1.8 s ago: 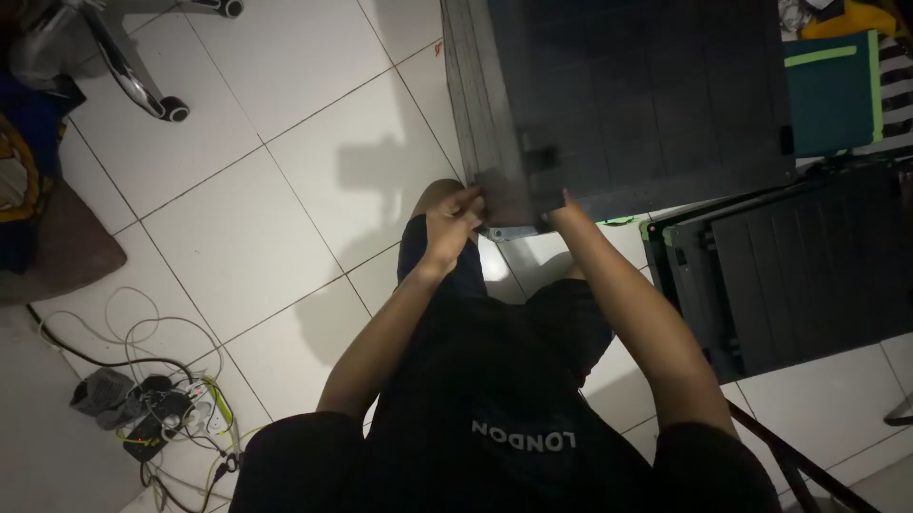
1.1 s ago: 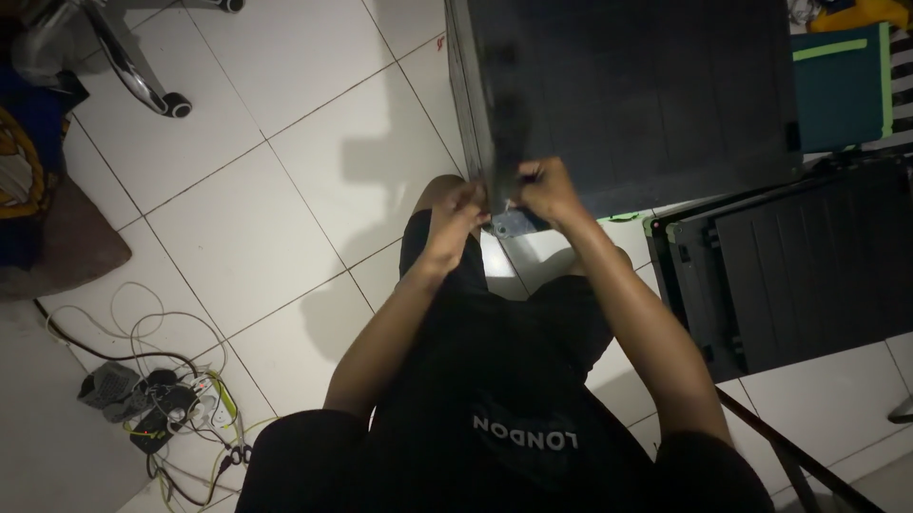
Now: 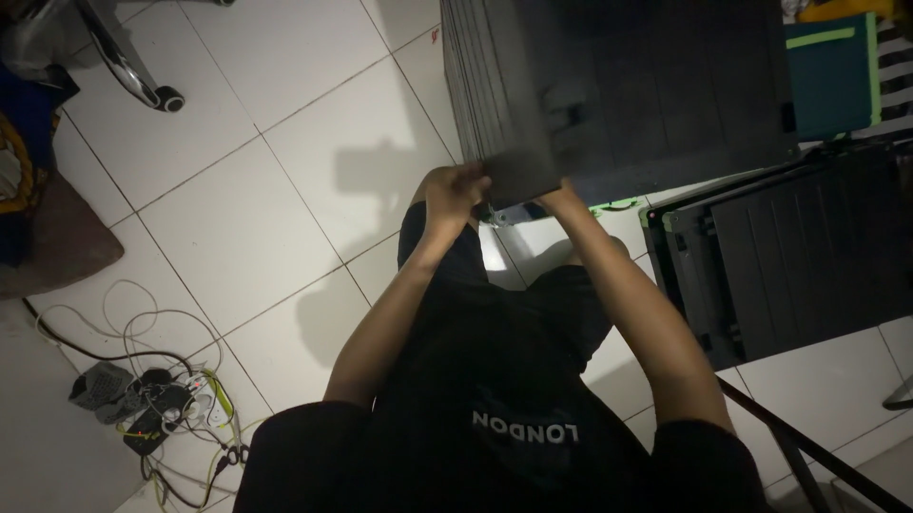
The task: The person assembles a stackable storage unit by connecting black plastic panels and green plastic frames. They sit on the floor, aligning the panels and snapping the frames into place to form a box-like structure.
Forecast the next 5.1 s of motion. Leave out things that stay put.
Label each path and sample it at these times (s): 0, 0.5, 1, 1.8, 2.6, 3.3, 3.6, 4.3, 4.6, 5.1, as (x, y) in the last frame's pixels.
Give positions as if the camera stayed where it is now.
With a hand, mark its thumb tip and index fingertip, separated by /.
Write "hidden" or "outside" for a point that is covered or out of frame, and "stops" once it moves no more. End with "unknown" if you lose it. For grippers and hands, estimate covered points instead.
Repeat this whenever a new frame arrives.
black storage cabinet with green doors: (656, 93) (656, 93) (656, 93) (656, 93) (656, 93) (656, 93) (656, 93) (656, 93) (656, 93) (639, 63)
black ribbed side panel: (499, 86) (483, 19) (462, 9) (485, 28) (449, 68) (452, 79) (477, 87) (494, 119) (493, 99) outside
left hand: (484, 179)/(478, 168) (484, 186)/(480, 179) (474, 187)/(474, 174) (476, 200)/(475, 191) (441, 58)/(448, 59) (448, 72)/(451, 71) (454, 50)/(432, 7) (458, 73)/(452, 17) (455, 51)/(436, 2) (528, 229)/(486, 169)
right hand: (509, 187)/(509, 162) (514, 184)/(512, 173) (499, 195)/(503, 188) (524, 168)/(516, 160) (472, 50)/(468, 50) (469, 44)/(468, 51) (489, 52)/(482, 54) (482, 36)/(491, 35) (484, 52)/(498, 44) (526, 230)/(529, 181)

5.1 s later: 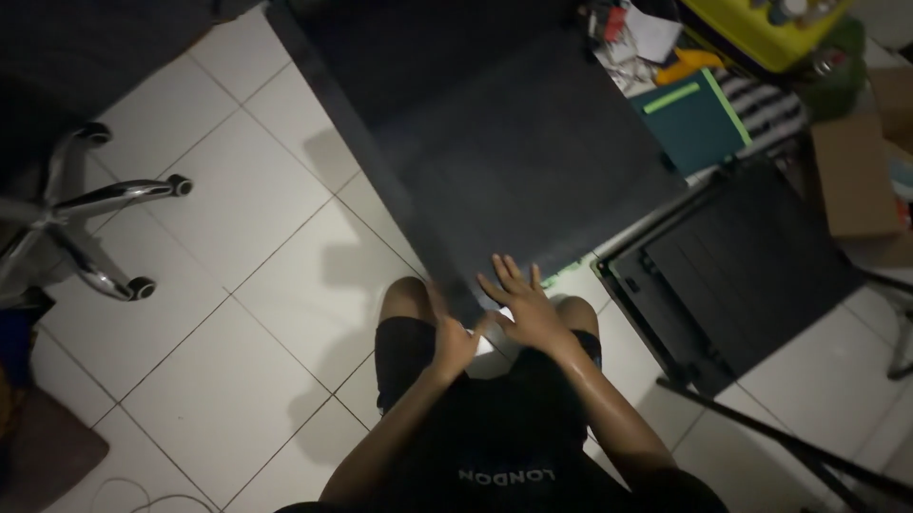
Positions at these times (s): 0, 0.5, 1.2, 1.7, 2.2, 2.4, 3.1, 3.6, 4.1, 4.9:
black storage cabinet with green doors: (521, 164) (491, 145) (465, 153) stops
black ribbed side panel: (371, 164) (326, 115) (294, 106) stops
black ribbed side panel: (742, 271) (742, 271) (742, 271) (742, 271) (750, 297) (763, 297) (755, 299) (704, 249) (743, 278) (627, 275)
left hand: (491, 316)/(438, 276) (393, 230)/(383, 215) (602, 350)/(617, 339) (666, 368)/(684, 363) (649, 355)/(664, 349) (642, 354)/(653, 344) (681, 315)/(680, 280) (611, 304)/(603, 265) (568, 300)/(573, 274) (511, 271)/(512, 251)
right hand: (491, 316)/(477, 275) (535, 251)/(545, 210) (603, 356)/(606, 335) (671, 348)/(664, 339) (690, 320)/(668, 319) (706, 317)/(689, 316) (737, 385)/(728, 365) (723, 348)/(716, 340) (820, 375)/(793, 358) (735, 332)/(771, 305)

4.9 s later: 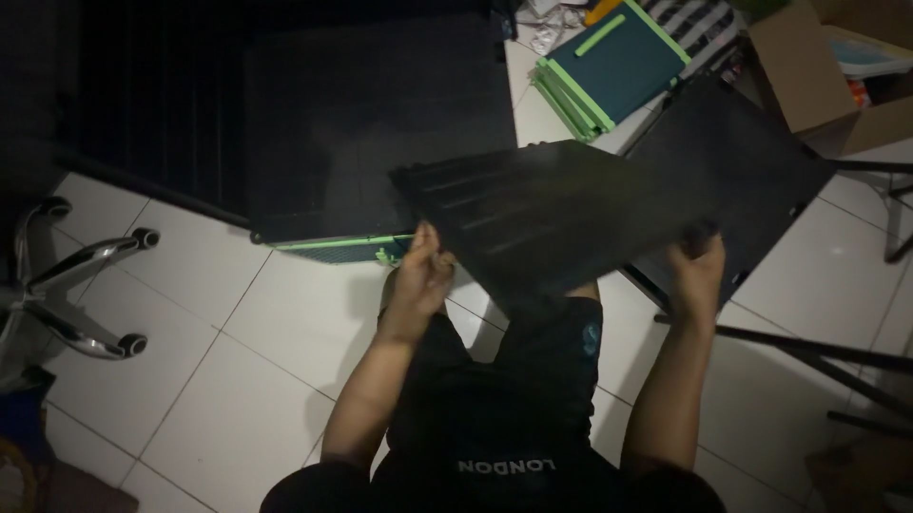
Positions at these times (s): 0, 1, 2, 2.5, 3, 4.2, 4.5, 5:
black ribbed side panel: (556, 214) (614, 164) (644, 111) (589, 122) (573, 120) (614, 166) (644, 154) (611, 131)
left hand: (436, 234)/(434, 215) (436, 211)/(441, 218) (533, 247)/(517, 203) (547, 255)/(528, 203) (538, 261)/(527, 209) (663, 36)/(650, 51) (606, 93)/(613, 71) (513, 206)/(516, 191)
right hand: (666, 241)/(692, 207) (706, 212)/(751, 186) (651, 199)/(689, 190) (567, 213)/(631, 205) (541, 228)/(575, 213) (573, 324)/(574, 312) (638, 237)/(665, 223) (613, 196)/(637, 183)

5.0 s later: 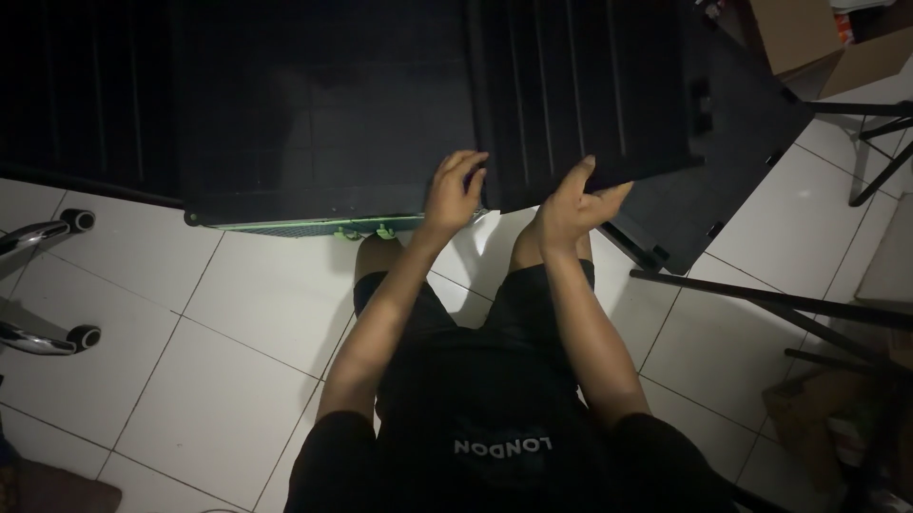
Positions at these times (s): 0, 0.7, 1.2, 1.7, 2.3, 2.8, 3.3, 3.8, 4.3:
black ribbed side panel: (585, 86) (553, 49) (499, 64) (523, 62) (540, 63) (537, 59) (546, 120) (599, 162) (593, 135)
left hand: (481, 172)/(483, 155) (487, 163)/(482, 132) (482, 171)/(472, 157) (488, 181)/(484, 165) (486, 204)/(479, 175) (474, 191)/(468, 179) (462, 235)/(461, 211) (513, 148)/(513, 120) (553, 80)/(541, 74)
right hand: (587, 160)/(613, 145) (538, 131)/(551, 120) (519, 192)/(514, 175) (511, 198)/(502, 193) (497, 204)/(498, 191) (482, 222)/(489, 202) (502, 241)/(507, 228) (577, 145)/(580, 130) (556, 95)/(561, 82)

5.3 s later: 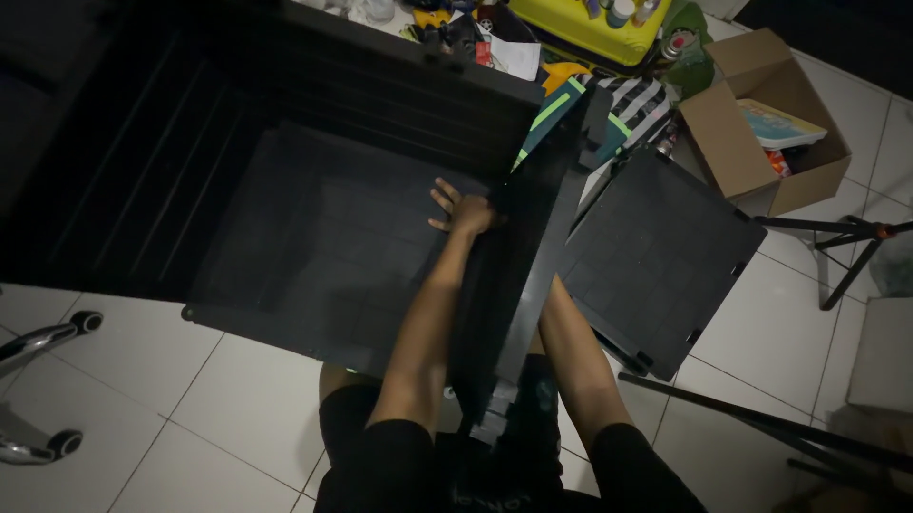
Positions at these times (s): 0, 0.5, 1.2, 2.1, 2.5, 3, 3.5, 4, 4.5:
black storage cabinet with green doors: (342, 242) (342, 242) (342, 242) (342, 242) (313, 253) (345, 234) (337, 237) stops
black ribbed side panel: (528, 256) (514, 267) (507, 263) (505, 197) (471, 206) (484, 184) stops
black shelf panel with green corners: (663, 264) (663, 264) (663, 264) (663, 264) (663, 264) (663, 264) (663, 264) (663, 264) (651, 288)
left hand: (506, 217)/(487, 208) (507, 220)/(483, 200) (513, 215)/(456, 178) (431, 276)/(420, 243) (424, 309)/(413, 280) (407, 351)/(390, 315) (523, 389)/(532, 357) (562, 385)/(568, 363) (559, 381)/(565, 363)
right hand: (500, 222)/(507, 209) (500, 219)/(508, 206) (496, 222)/(507, 210) (477, 359)/(486, 335) (449, 319)/(460, 310) (409, 340)/(408, 302) (542, 374)/(539, 363) (583, 359)/(571, 356) (592, 346)/(581, 346)

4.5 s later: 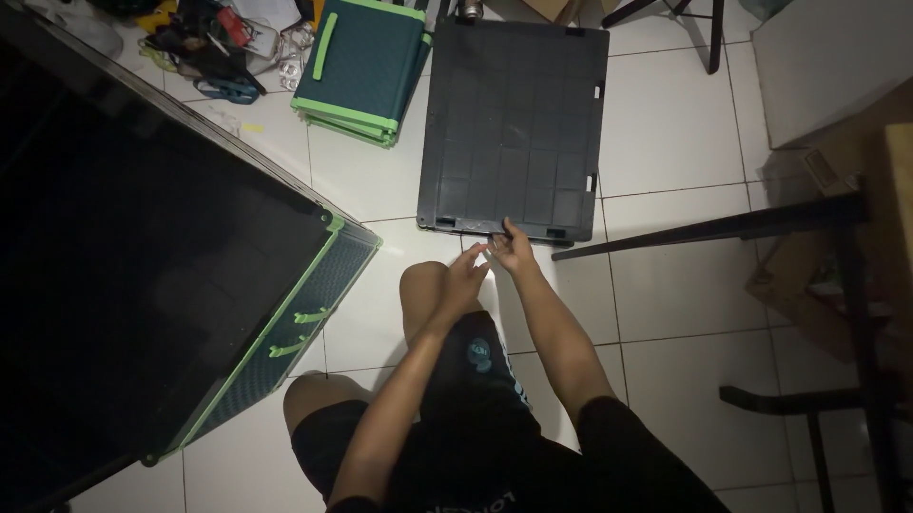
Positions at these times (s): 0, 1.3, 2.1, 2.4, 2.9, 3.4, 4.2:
black shelf panel with green corners: (514, 128) (528, 102) (452, 99) (389, 96) (42, 214) outside outside
left hand: (487, 266)/(485, 247) (441, 218)/(436, 204) (379, 265)/(354, 190) (127, 398)/(97, 261) (37, 427)/outside outside outside
right hand: (507, 213)/(501, 219) (536, 188)/(536, 173) (546, 209)/(520, 166) (506, 193)/(477, 137) (331, 230)/(308, 163) (147, 156)/(146, 125) (73, 126)/(83, 98)

